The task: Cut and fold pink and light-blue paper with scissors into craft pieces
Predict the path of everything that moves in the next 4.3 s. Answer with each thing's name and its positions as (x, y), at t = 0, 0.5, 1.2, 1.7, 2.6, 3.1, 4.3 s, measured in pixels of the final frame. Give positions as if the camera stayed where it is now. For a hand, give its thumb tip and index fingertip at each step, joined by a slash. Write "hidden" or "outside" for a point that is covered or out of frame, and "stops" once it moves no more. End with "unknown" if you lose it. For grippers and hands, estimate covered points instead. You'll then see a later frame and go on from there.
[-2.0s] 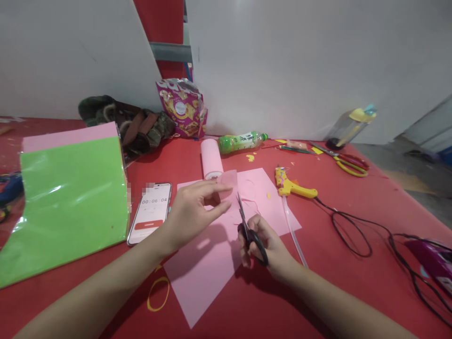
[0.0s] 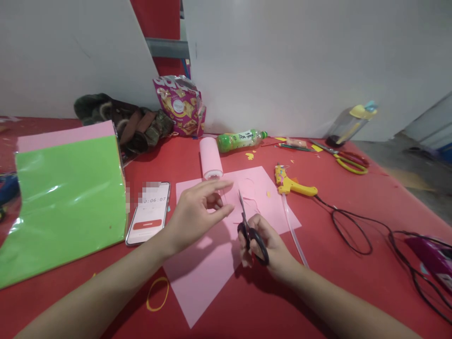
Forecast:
small pink paper piece: (229, 192) (228, 192) (228, 192) (229, 194) (235, 206) stops
left hand: (231, 205)/(233, 184) (232, 204)/(233, 183) (232, 205)/(232, 183) (233, 205)/(233, 184) (237, 215)/(240, 201) stops
right hand: (251, 240)/(253, 235) (250, 240)/(254, 234) (247, 239)/(255, 235) (253, 240)/(252, 235) (260, 237)/(254, 234) (258, 237)/(254, 234) (256, 235)/(255, 232)

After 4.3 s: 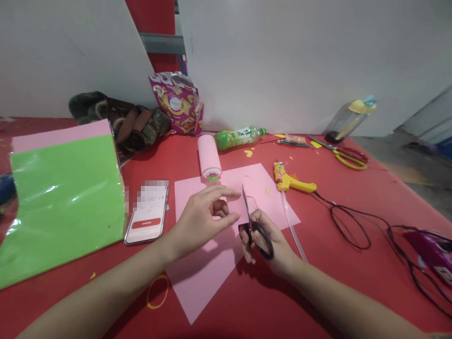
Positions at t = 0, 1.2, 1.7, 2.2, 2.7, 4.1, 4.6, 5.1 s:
small pink paper piece: (236, 205) (239, 213) (240, 214) stops
left hand: (237, 213)/(241, 196) (239, 220)/(244, 200) (240, 221)/(245, 199) (241, 223)/(244, 199) (242, 224)/(246, 201) (241, 226)/(246, 204) (240, 225)/(246, 202) (237, 224)/(244, 202)
right hand: (254, 232)/(254, 229) (255, 229)/(254, 227) (254, 229)/(255, 228) (258, 231)/(254, 228) (259, 231)/(253, 228) (264, 230)/(253, 230) (261, 230)/(255, 231) (259, 230)/(256, 231)

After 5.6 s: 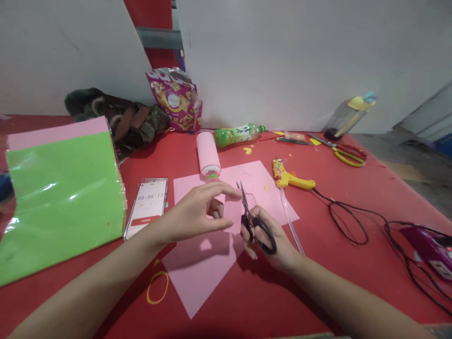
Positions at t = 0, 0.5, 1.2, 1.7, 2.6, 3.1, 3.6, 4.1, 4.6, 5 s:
black-handled scissors: (249, 217) (243, 221) (254, 213) (264, 208) (250, 218) stops
small pink paper piece: (232, 214) (218, 217) (226, 244) (234, 225) (223, 195) (229, 201) stops
left hand: (230, 220)/(241, 199) (215, 222)/(229, 206) (221, 254)/(236, 228) (234, 230)/(234, 228) (227, 190)/(223, 199) (233, 198)/(231, 208) stops
right hand: (256, 228)/(253, 227) (248, 232)/(252, 228) (237, 235)/(256, 216) (248, 218)/(269, 208) (252, 236)/(254, 222) (254, 238)/(249, 228) (255, 235)/(250, 227) (255, 233)/(249, 226) stops

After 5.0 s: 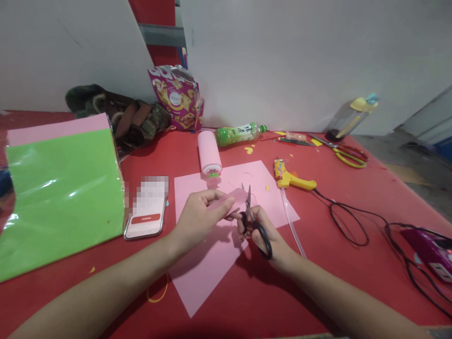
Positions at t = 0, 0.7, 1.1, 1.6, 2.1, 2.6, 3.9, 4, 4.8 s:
black-handled scissors: (250, 218) (249, 217) (249, 218) (247, 218) (245, 220) (244, 220) (245, 222) (245, 222) (242, 227)
small pink paper piece: (232, 201) (233, 201) (232, 200) (229, 201) (227, 202) (226, 202) (228, 207) (228, 207) (219, 212)
left hand: (236, 199)/(235, 208) (236, 199)/(236, 209) (235, 199)/(235, 207) (233, 198)/(231, 208) (229, 201)/(225, 209) (228, 203)/(224, 209) (229, 207)/(227, 215) (229, 207)/(226, 216) (226, 210)/(219, 219)
right hand: (255, 230)/(251, 226) (252, 228)/(253, 226) (250, 229)/(253, 224) (250, 231)/(251, 226) (248, 235)/(250, 228) (249, 237)/(250, 229) (254, 235)/(250, 230) (254, 235)/(251, 230) (248, 240)/(248, 232)

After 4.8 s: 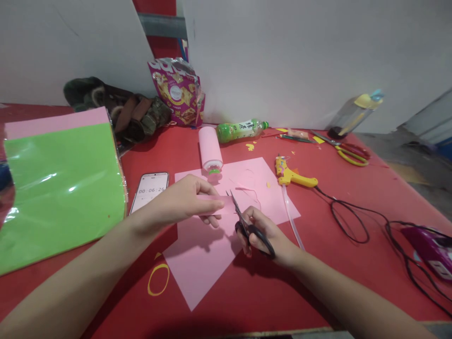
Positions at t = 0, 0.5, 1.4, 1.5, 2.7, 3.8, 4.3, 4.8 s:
black-handled scissors: (244, 223) (241, 228) (241, 230) (240, 230) (251, 221) (267, 206) (261, 206) (246, 221)
small pink paper piece: (221, 207) (215, 210) (213, 211) (213, 211) (233, 229) (245, 221) (240, 218) (221, 185)
left hand: (228, 205)/(221, 215) (218, 210)/(215, 216) (214, 210)/(220, 200) (213, 211)/(219, 197) (233, 236)/(245, 206) (245, 215)/(251, 221) (239, 214)/(244, 218) (231, 199)/(232, 201)
right hand: (250, 236)/(249, 228) (247, 243)/(248, 231) (243, 246)/(247, 232) (240, 246)/(247, 232) (235, 237)/(254, 219) (250, 215)/(269, 209) (245, 215)/(263, 211) (243, 232)/(251, 226)

